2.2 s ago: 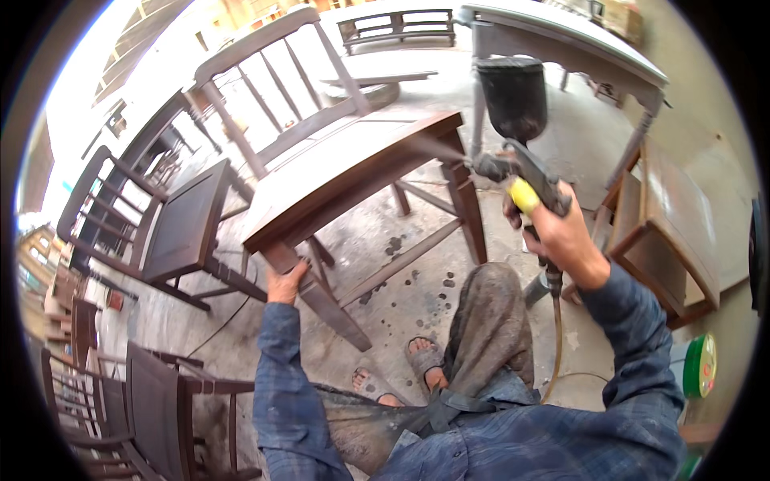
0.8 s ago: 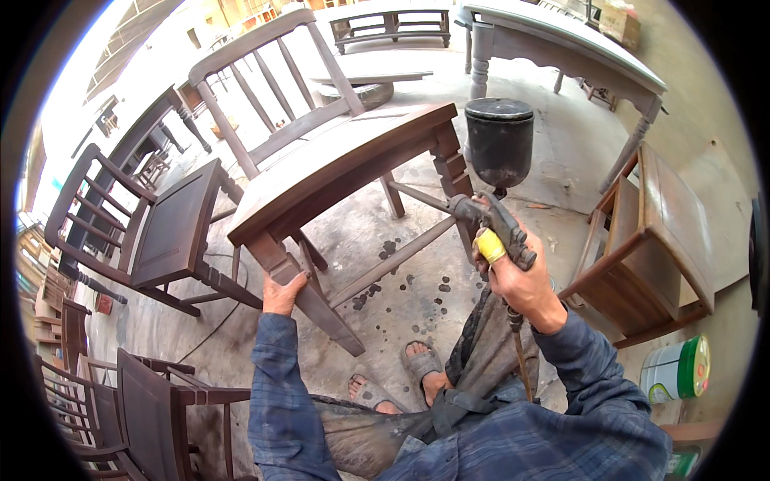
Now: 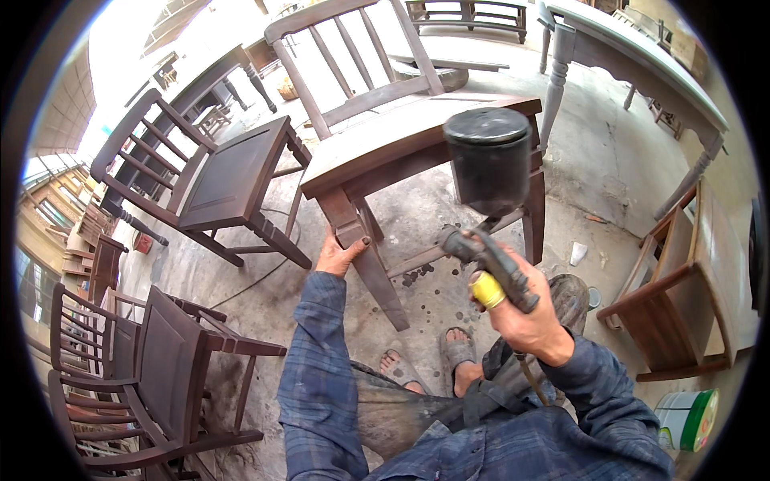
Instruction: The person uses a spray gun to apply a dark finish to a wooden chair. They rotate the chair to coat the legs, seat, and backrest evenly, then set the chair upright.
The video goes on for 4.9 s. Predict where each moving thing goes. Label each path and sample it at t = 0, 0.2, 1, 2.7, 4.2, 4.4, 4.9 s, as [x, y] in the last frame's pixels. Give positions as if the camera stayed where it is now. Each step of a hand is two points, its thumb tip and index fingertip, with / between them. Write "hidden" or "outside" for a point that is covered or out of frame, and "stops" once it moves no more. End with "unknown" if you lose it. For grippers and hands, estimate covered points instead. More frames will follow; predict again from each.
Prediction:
brown wooden slat-back chair: [403, 132] [406, 131] [423, 132] [424, 135] [437, 170] [442, 168] [424, 178]
spray gun with black paint cup: [490, 216] [479, 216] [596, 226] [534, 270] [524, 264] [565, 248] [538, 270]
left hand: [367, 239]/[346, 216] [359, 241]/[344, 218] [333, 227]/[329, 214] [334, 228]/[328, 217] [361, 272]/[351, 260] stops
right hand: [475, 288]/[470, 247] [467, 289]/[463, 243] [570, 269]/[573, 238] [522, 320]/[519, 294] [517, 315]/[510, 287] [552, 290]/[549, 268] [532, 320]/[526, 293]

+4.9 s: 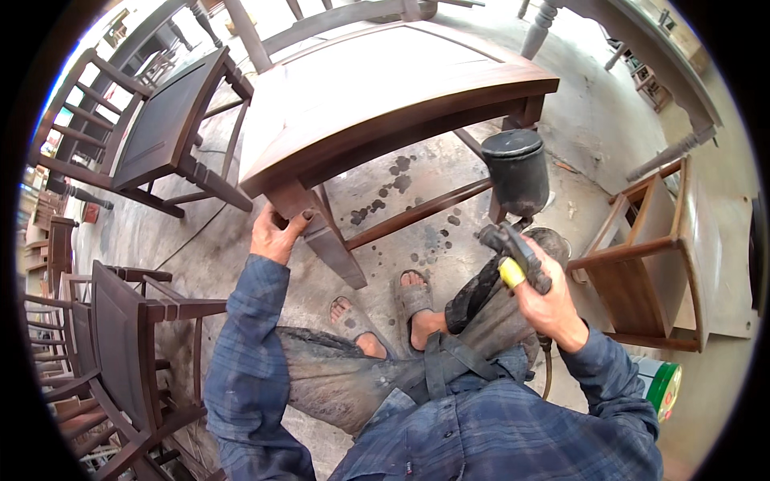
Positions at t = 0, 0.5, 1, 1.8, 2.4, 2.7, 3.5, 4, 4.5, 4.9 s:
brown wooden slat-back chair: [373, 84] [379, 82] [395, 78] [348, 51] [394, 90] [424, 65] [448, 102] stops
spray gun with black paint cup: [517, 216] [434, 236] [555, 214] [452, 192] [546, 195] [575, 205] [534, 266] [521, 269] [524, 266] [508, 263]
left hand: [304, 216]/[294, 201] [303, 213]/[293, 195] [289, 205]/[276, 186] [305, 194]/[282, 163] [363, 231]/[338, 205] [406, 200]/[376, 174] [269, 270]/[252, 249] [268, 329]/[260, 331] [267, 329]/[257, 335] [263, 333]/[252, 340]
right hand: [508, 276]/[501, 243] [437, 302]/[425, 267] [531, 263]/[532, 229] [443, 286]/[432, 243] [530, 259]/[522, 236] [548, 269]/[546, 248] [510, 319]/[510, 307] [504, 317]/[505, 294] [505, 312]/[506, 289] [496, 305]/[495, 283]

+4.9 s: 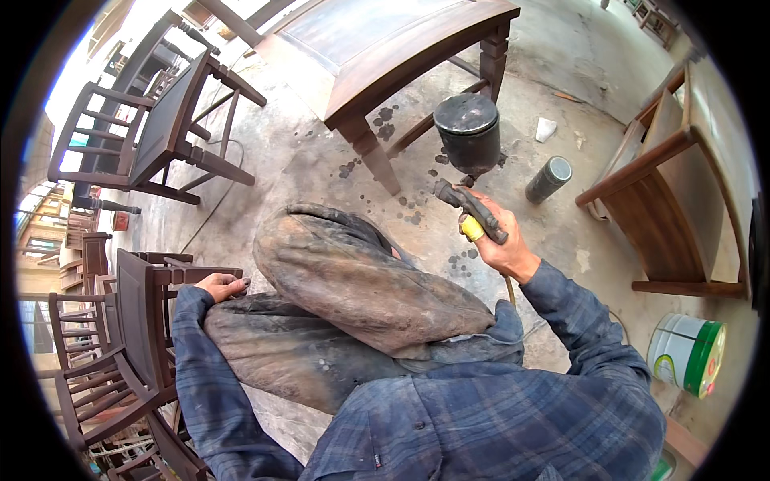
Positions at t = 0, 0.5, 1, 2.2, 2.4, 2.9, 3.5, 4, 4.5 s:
spray gun with black paint cup: [469, 174] [461, 201] [434, 215] [457, 197] [463, 185] [478, 170] [482, 171] [465, 186] [457, 181]
right hand: [464, 226]/[459, 199] [460, 239]/[454, 216] [431, 254]/[428, 229] [447, 248]/[443, 219] [449, 244]/[446, 213] [454, 227]/[454, 197] [456, 234]/[454, 199] [452, 236]/[449, 209] [446, 229]/[443, 202]

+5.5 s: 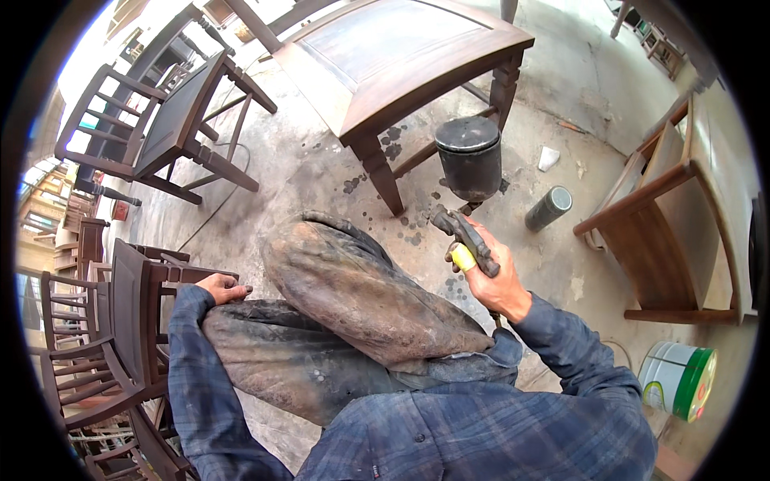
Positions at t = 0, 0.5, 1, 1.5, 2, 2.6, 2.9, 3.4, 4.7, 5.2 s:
brown wooden slat-back chair: [385, 48] [385, 48] [385, 48] [385, 48] [385, 48] [314, 16] [319, 26] [257, 99] hidden hidden
spray gun with black paint cup: [469, 201] [506, 114] [481, 117] [604, 59] [536, 71] [575, 147] [593, 148] [613, 153] [560, 165] [545, 165]
left hand: [249, 288]/[238, 296] [270, 279]/[254, 279] [271, 282]/[256, 279] [275, 275]/[262, 278] [281, 245]/[275, 247] [299, 62]/[321, 70] [307, 74]/[325, 74] [249, 188]/[265, 172] [214, 123]/[254, 111] [187, 131]/[217, 117]
right hand: [456, 254]/[452, 224] [489, 203]/[483, 160] [477, 202]/[466, 152] [582, 91]/[576, 71] [528, 131]/[515, 99] [547, 219]/[550, 186] [554, 213]/[564, 179] [588, 208]/[589, 178] [535, 224]/[533, 188] [528, 221]/[521, 191]

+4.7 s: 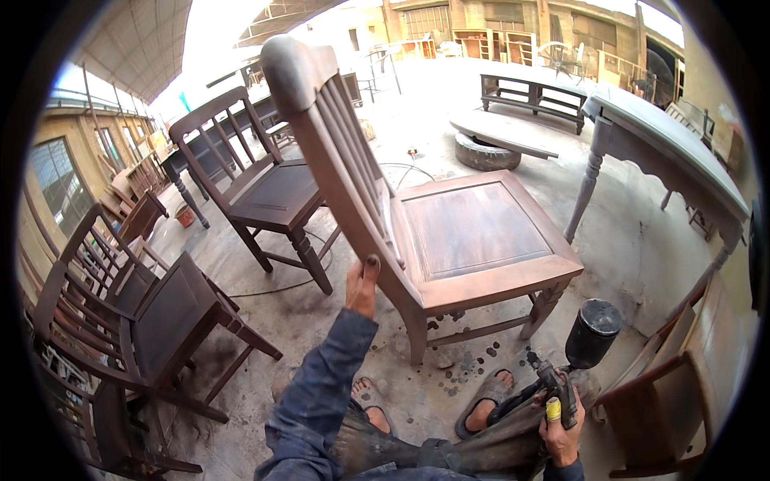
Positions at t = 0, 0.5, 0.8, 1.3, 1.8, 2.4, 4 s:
brown wooden slat-back chair: [457, 231] [449, 240] [419, 210] [417, 197] [416, 192] [430, 188] [398, 200]
spray gun with black paint cup: [577, 363] [568, 361] [567, 327] [566, 285] [516, 325] [451, 308] [421, 246]
left hand: [366, 258]/[387, 256] [355, 260]/[370, 255] [335, 166]/[347, 175] [357, 148]/[348, 151] [348, 143]/[342, 147] [323, 130]/[319, 134] [318, 127]/[320, 133]
right hand: [551, 398]/[556, 375] [548, 396]/[548, 375] [554, 375]/[553, 349] [560, 325]/[557, 303] [518, 361]/[517, 342] [455, 339]/[451, 326] [410, 245]/[409, 238]

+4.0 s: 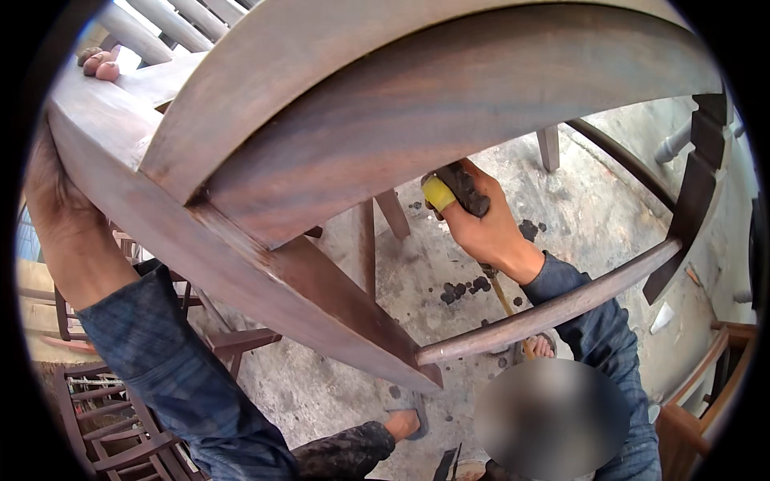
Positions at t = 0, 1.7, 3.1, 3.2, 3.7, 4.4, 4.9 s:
brown wooden slat-back chair: [361, 102] hidden hidden hidden [301, 98] [394, 99] [450, 97]
spray gun with black paint cup: [460, 186] [470, 183] [465, 208] [465, 206] [470, 236] [492, 191] [529, 181]
right hand: [432, 190]/[427, 166] [459, 248]/[455, 214] [457, 270]/[453, 235] [458, 269]/[453, 234] [468, 291]/[462, 256] [496, 237]/[482, 210] [513, 174]/[502, 176]

